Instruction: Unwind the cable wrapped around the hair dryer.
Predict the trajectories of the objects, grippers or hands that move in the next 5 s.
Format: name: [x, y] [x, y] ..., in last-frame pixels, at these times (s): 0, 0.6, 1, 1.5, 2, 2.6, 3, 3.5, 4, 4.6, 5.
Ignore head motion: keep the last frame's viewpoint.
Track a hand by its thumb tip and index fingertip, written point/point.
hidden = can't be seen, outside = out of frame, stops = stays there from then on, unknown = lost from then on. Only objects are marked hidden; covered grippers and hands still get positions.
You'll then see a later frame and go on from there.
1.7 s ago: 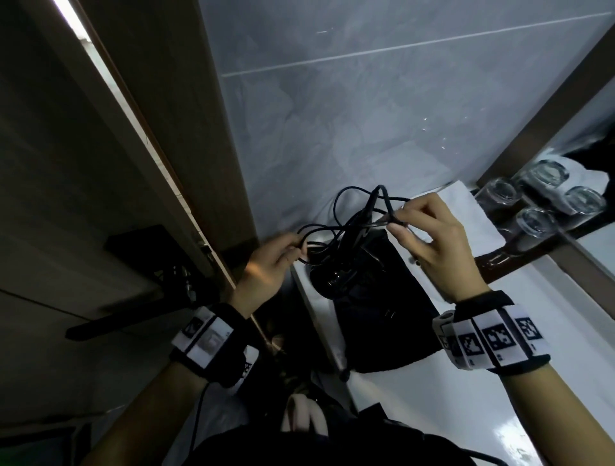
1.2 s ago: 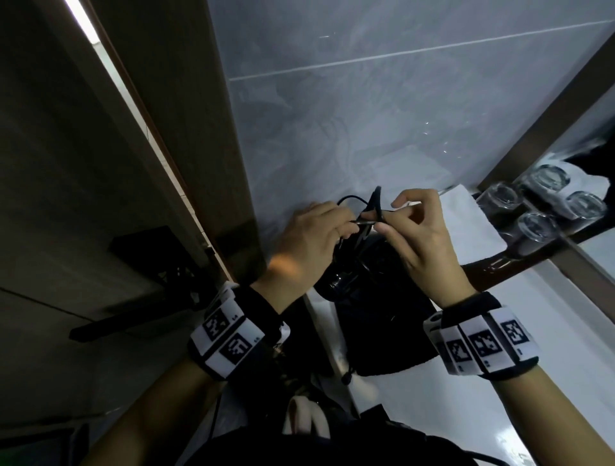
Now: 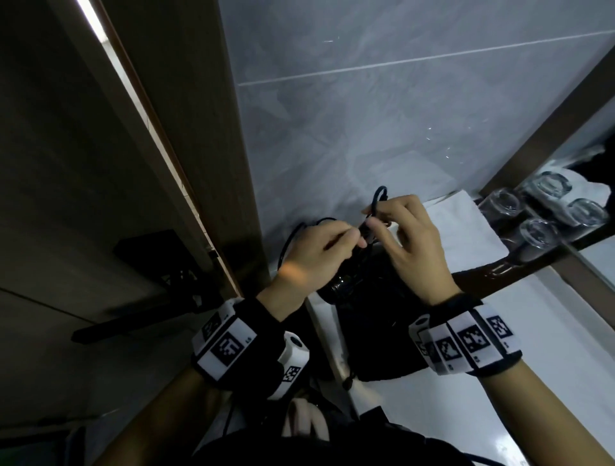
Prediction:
black hair dryer power cable: [365, 226] [369, 264] [371, 262] [385, 230] [363, 230] [356, 235] [354, 228] [357, 218] [354, 220] [383, 230] [333, 245]
left hand: [353, 232]/[363, 248] [328, 292]/[334, 306] [350, 317]/[364, 316] [387, 223]/[378, 218] [376, 181]/[362, 187] [372, 180]/[357, 188] [371, 184]/[359, 189] [366, 178]/[354, 187] [370, 183]/[365, 190] [337, 273]/[325, 241] [320, 240]/[325, 253]
right hand: [371, 220]/[367, 215] [414, 199]/[387, 201] [372, 228]/[374, 233] [389, 252]/[396, 223] [393, 264]/[383, 266] [421, 298]/[394, 286] [344, 235]/[350, 242] [399, 255]/[397, 255] [389, 265]/[394, 254] [373, 223]/[372, 237] [377, 220]/[375, 233]

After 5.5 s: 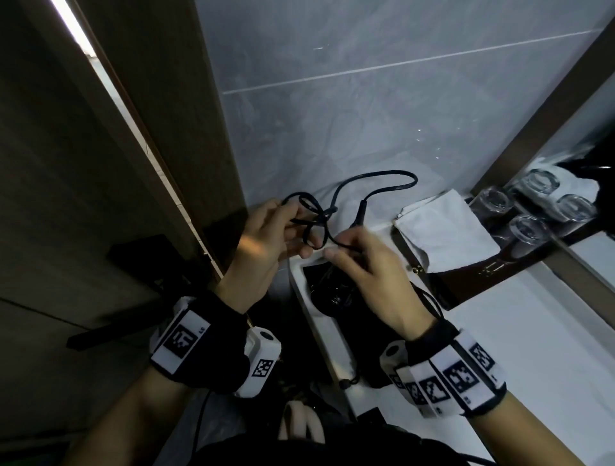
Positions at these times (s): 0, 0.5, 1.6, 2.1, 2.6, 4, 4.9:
black hair dryer: [336, 283] [343, 263] stops
black hair dryer power cable: [325, 213] [318, 209] [337, 224] [343, 237] [338, 206] [355, 271] [367, 294]
left hand: [296, 204]/[309, 213] [257, 201]/[271, 209] [308, 251]/[301, 244] [308, 242]/[300, 252] [317, 209]/[312, 236] [362, 304]/[361, 278] [323, 295]/[330, 308]
right hand: [328, 249]/[334, 246] [415, 218]/[404, 231] [411, 195]/[393, 205] [383, 237]/[376, 238] [374, 250]/[374, 262] [358, 275]/[357, 270] [400, 265]/[406, 264]

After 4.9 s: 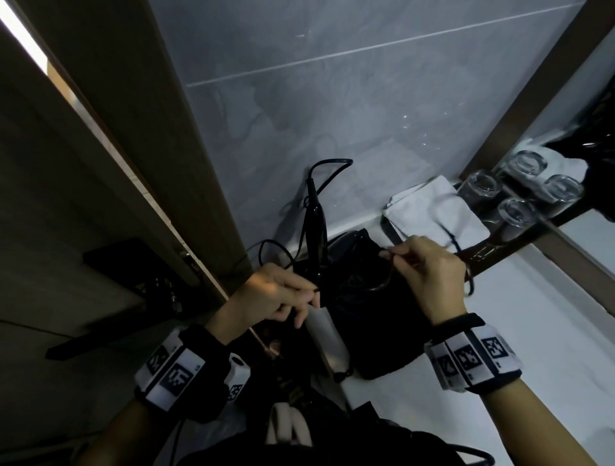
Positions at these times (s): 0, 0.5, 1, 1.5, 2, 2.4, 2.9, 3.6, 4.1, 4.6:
black hair dryer power cable: [356, 286] [383, 275] [376, 278] [382, 280] [375, 276] [353, 249] [386, 265] [350, 270] [367, 257] [380, 302]
left hand: [310, 290]/[318, 303] [370, 293]/[375, 293] [354, 289]/[357, 284] [342, 292]/[346, 289] [343, 256]/[360, 254] [353, 257]/[359, 267] [349, 302]/[349, 311] [327, 287]/[324, 297] [309, 302]/[311, 308] [317, 320]/[318, 321]
right hand: [388, 255]/[394, 254] [387, 244]/[405, 254] [399, 236]/[384, 240] [414, 235]/[406, 232] [377, 279]/[377, 276] [389, 247]/[356, 262] [440, 198]/[395, 211] [365, 267]/[371, 266] [426, 238]/[418, 235] [409, 244]/[405, 237]

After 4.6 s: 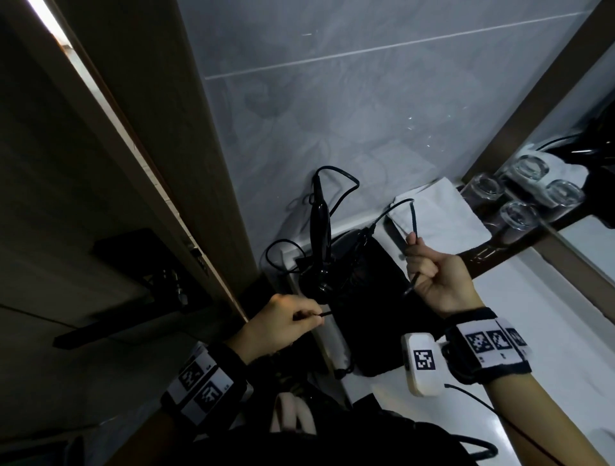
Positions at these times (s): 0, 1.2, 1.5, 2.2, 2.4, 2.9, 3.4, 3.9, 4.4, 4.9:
black hair dryer power cable: [384, 300] [329, 248] [347, 183] [335, 246] [335, 254] [336, 269] [337, 261] [324, 155] [325, 197] [328, 198]
left hand: [322, 316]/[322, 317] [300, 256]/[323, 209] [308, 237]/[312, 230] [339, 257]/[330, 265] [341, 261]/[325, 258] [308, 248]/[301, 253] [330, 256]/[337, 240] [269, 223]/[285, 169] [269, 218]/[265, 235] [283, 210]/[284, 203]
right hand: [414, 243]/[411, 236] [319, 264]/[314, 273] [371, 220]/[360, 231] [344, 253]/[319, 232] [346, 239]/[339, 255] [376, 285]/[384, 287] [341, 265]/[323, 278] [370, 244]/[366, 235] [398, 243]/[388, 243] [372, 256]/[338, 239]

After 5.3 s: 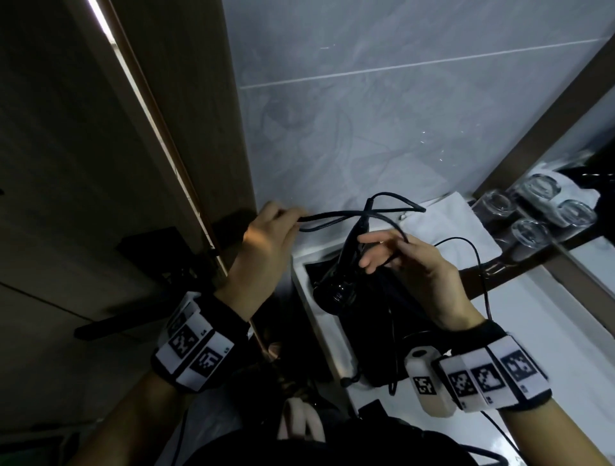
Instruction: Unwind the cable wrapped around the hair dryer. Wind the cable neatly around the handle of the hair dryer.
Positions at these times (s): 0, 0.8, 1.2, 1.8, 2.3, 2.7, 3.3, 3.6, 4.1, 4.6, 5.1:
black hair dryer: [345, 275] [345, 275] [345, 275] [345, 275] [350, 272] [375, 267] [343, 258] [334, 255] [329, 277] [338, 288] [344, 271]
black hair dryer power cable: [346, 213] [340, 255] [317, 224] [339, 216] [349, 217] [409, 213] [383, 194] [363, 228] [362, 214] [296, 165] [322, 196]
left hand: [296, 226]/[306, 214] [317, 258]/[329, 249] [303, 232]/[320, 223] [323, 224]/[334, 218] [359, 251]/[358, 241] [355, 278]/[359, 247] [337, 233]/[331, 213] [311, 227]/[306, 203] [316, 215]/[330, 191] [323, 199]/[333, 162] [317, 232]/[331, 223]
right hand: [394, 245]/[359, 243] [348, 260]/[340, 274] [350, 296]/[333, 284] [337, 262]/[322, 258] [366, 265]/[356, 257] [467, 188]/[454, 190] [387, 251]/[391, 278] [385, 269]/[398, 291] [373, 253]/[370, 260] [335, 267]/[324, 252] [338, 250]/[349, 253]

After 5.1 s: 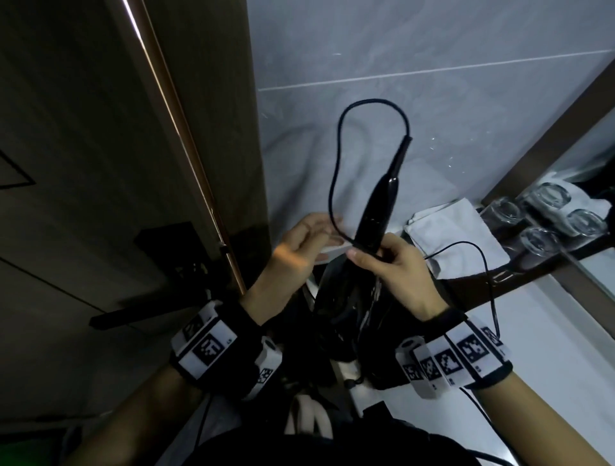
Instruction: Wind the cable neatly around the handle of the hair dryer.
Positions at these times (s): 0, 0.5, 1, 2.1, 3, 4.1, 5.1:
black hair dryer: [354, 269] [368, 256] [362, 254] [356, 265] [332, 274] [333, 284] [316, 297]
black hair dryer power cable: [332, 197] [376, 190] [408, 204] [433, 179] [354, 240] [351, 264] [362, 260]
left hand: [327, 232]/[341, 223] [359, 285]/[330, 233] [316, 242]/[310, 225] [338, 257]/[338, 237] [331, 250]/[322, 242] [337, 234]/[337, 248] [339, 277]/[322, 257]
right hand: [347, 250]/[357, 253] [375, 226]/[377, 244] [405, 262]/[387, 269] [351, 249]/[370, 234] [375, 250]/[360, 257] [365, 270]/[384, 291] [363, 279]/[370, 301]

